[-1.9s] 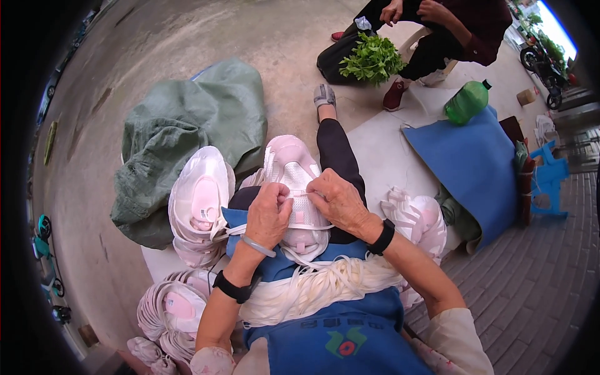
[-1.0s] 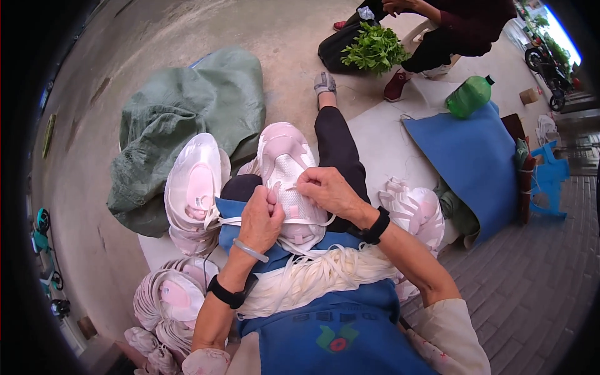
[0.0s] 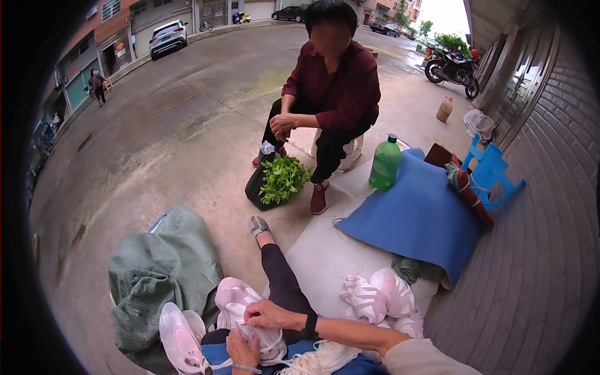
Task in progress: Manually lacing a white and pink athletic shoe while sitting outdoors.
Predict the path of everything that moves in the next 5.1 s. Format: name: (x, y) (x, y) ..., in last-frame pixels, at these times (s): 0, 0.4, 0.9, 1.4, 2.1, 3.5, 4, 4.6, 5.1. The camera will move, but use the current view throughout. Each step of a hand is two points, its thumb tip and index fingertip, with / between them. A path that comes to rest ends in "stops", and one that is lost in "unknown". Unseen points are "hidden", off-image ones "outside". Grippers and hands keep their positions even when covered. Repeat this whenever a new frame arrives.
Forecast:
white flat shoelace: (245, 326) (234, 322) (238, 323) (238, 320) (225, 322) (241, 334) (178, 347) (186, 362) (216, 354)
left hand: (256, 343)/(243, 340) (241, 333)/(232, 331) (241, 326)/(237, 325) (241, 326)/(237, 324) (225, 324)/(225, 324) (243, 336)/(250, 337) unknown
right hand: (250, 327)/(250, 325) (246, 323)/(248, 321) (247, 325)/(241, 322) (250, 322)/(244, 318) (239, 324)/(229, 313) (243, 333)/(243, 330) (271, 335)/(277, 329) (274, 344)/(275, 340) (239, 349)/(231, 335)

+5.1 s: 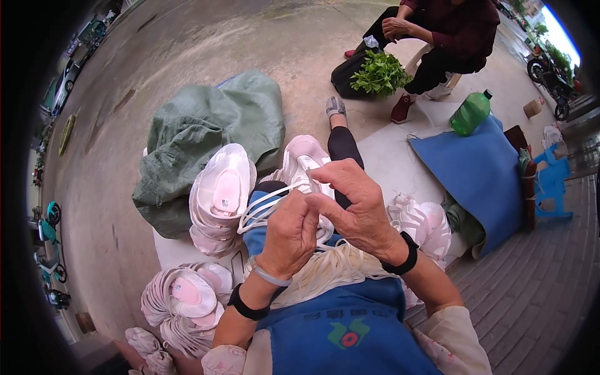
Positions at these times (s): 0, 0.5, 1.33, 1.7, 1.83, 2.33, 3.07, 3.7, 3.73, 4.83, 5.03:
white flat shoelace: (277, 199) (305, 199) (306, 184) (309, 185) (308, 184) (307, 182) (305, 184) (303, 183) (303, 182) (312, 184) (313, 184)
left hand: (316, 203)/(318, 203) (150, 227)/(159, 220) (286, 180)/(283, 185) (288, 184)/(284, 188) (287, 183)/(283, 186) (285, 176)/(283, 176) (285, 190)/(284, 189) (286, 182)/(286, 184) (286, 181)/(286, 183) (297, 179)/(295, 180) (298, 178)/(298, 177)
right hand: (313, 197)/(314, 176) (519, 149)/(507, 138) (324, 195)/(329, 189) (339, 184)/(341, 180) (332, 186)/(333, 179) (329, 178)/(326, 172) (328, 186)/(329, 185) stops

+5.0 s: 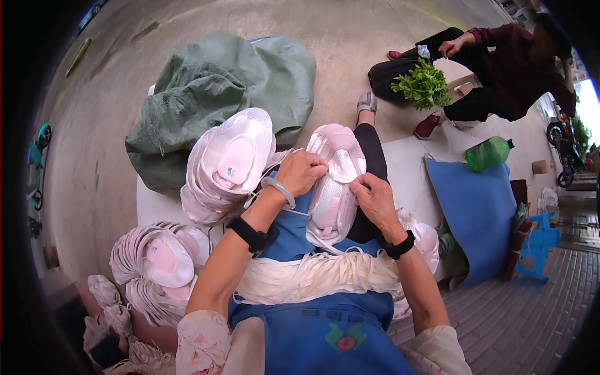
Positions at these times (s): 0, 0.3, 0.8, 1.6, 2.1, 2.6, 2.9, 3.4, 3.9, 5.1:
white and pink athletic shoe: (334, 184) (334, 182) (333, 185) (328, 180) (337, 179) (338, 183) (336, 180) (339, 186) (354, 181) (353, 183)
white flat shoelace: (337, 180) (337, 179) (334, 180) (339, 176) (342, 183) (345, 181) (343, 185) (344, 188) (355, 179) (357, 182)
left hand: (324, 169)/(322, 167) (325, 169)/(322, 163) (315, 194)/(313, 174) (304, 187)/(307, 178) (319, 193)/(323, 184) (336, 198)/(334, 177) (337, 192)/(333, 172) (325, 194)/(326, 182) (335, 195)/(335, 178) (333, 192)/(339, 180)
right hand: (354, 185)/(355, 186) (354, 184)/(355, 185) (339, 195)/(351, 186) (336, 193)/(340, 183) (352, 201)/(354, 187) (352, 203)/(359, 187) (355, 205)/(356, 191) (341, 209)/(345, 200) (359, 204)/(362, 196) (360, 207)/(375, 191)

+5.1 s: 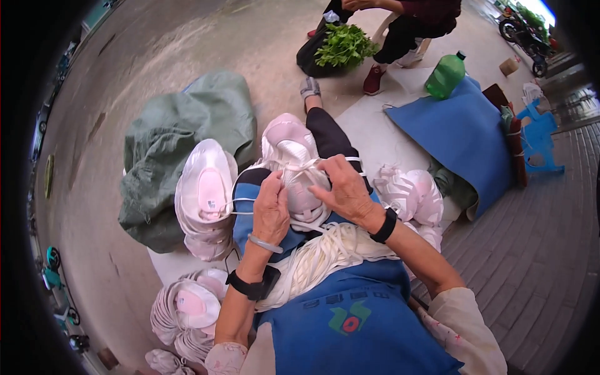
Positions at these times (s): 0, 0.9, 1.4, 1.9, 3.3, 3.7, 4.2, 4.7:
white flat shoelace: (299, 169) (293, 169) (283, 170) (281, 170) (282, 164) (291, 168) (291, 166) (294, 171)
left hand: (283, 188)/(283, 175) (280, 190)/(275, 172) (272, 181)/(273, 166) (274, 175)/(271, 164) (273, 162)/(268, 162) (275, 186)/(272, 172) (266, 178)/(267, 173) (276, 194)/(272, 176)
right hand: (314, 189)/(318, 168) (287, 222)/(287, 215) (289, 177)/(296, 175) (282, 174)/(294, 172) (286, 170)/(295, 172) (281, 175)/(290, 177) (271, 179)/(280, 176) (290, 207)/(295, 203)

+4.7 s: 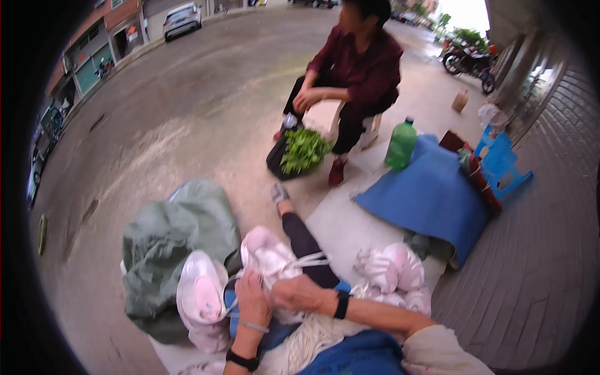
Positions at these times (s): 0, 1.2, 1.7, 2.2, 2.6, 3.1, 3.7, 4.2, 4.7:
white flat shoelace: (278, 270) (279, 269) (280, 268) (280, 265) (285, 271) (281, 264) (278, 266) (286, 264) (289, 262)
left hand: (266, 289)/(261, 276) (272, 302)/(269, 280) (276, 299)/(275, 286) (280, 298)/(280, 288) (284, 305)/(282, 301) (285, 305)/(285, 290) (270, 294)/(263, 290) (282, 294)/(270, 290) (283, 291)/(270, 285)
right hand: (279, 299)/(283, 295) (297, 303)/(299, 287) (301, 294)/(301, 283) (304, 286)/(304, 277) (298, 300)/(298, 289) (304, 287)/(304, 277) (301, 291)/(300, 281) (289, 291)/(298, 286) (289, 286)/(293, 281)

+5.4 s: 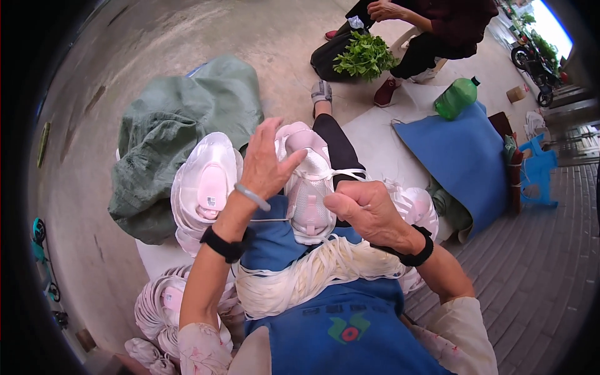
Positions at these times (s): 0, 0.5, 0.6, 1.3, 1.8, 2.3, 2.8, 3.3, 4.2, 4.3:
white flat shoelace: (326, 175) (418, 232) (419, 221) (316, 178) (315, 195) (324, 183) (315, 210) (307, 207) (303, 251) (305, 253)
left hand: (299, 146)/(280, 117) (316, 137)/(304, 136) (320, 136)/(308, 134) (296, 176)/(293, 173) (287, 162)/(284, 163) (314, 146)/(297, 132) (289, 147)/(276, 147) (295, 215)/(284, 220) (299, 220)/(301, 227) (298, 216)/(304, 225)
right hand: (326, 200)/(342, 218) (580, 297)/(571, 300) (586, 275)/(575, 275) (305, 204)/(313, 197) (316, 235)/(325, 232) (308, 192)/(319, 193) (331, 240)/(340, 237) (325, 209)/(333, 192) (317, 351)/(317, 338) (318, 358)/(320, 345)

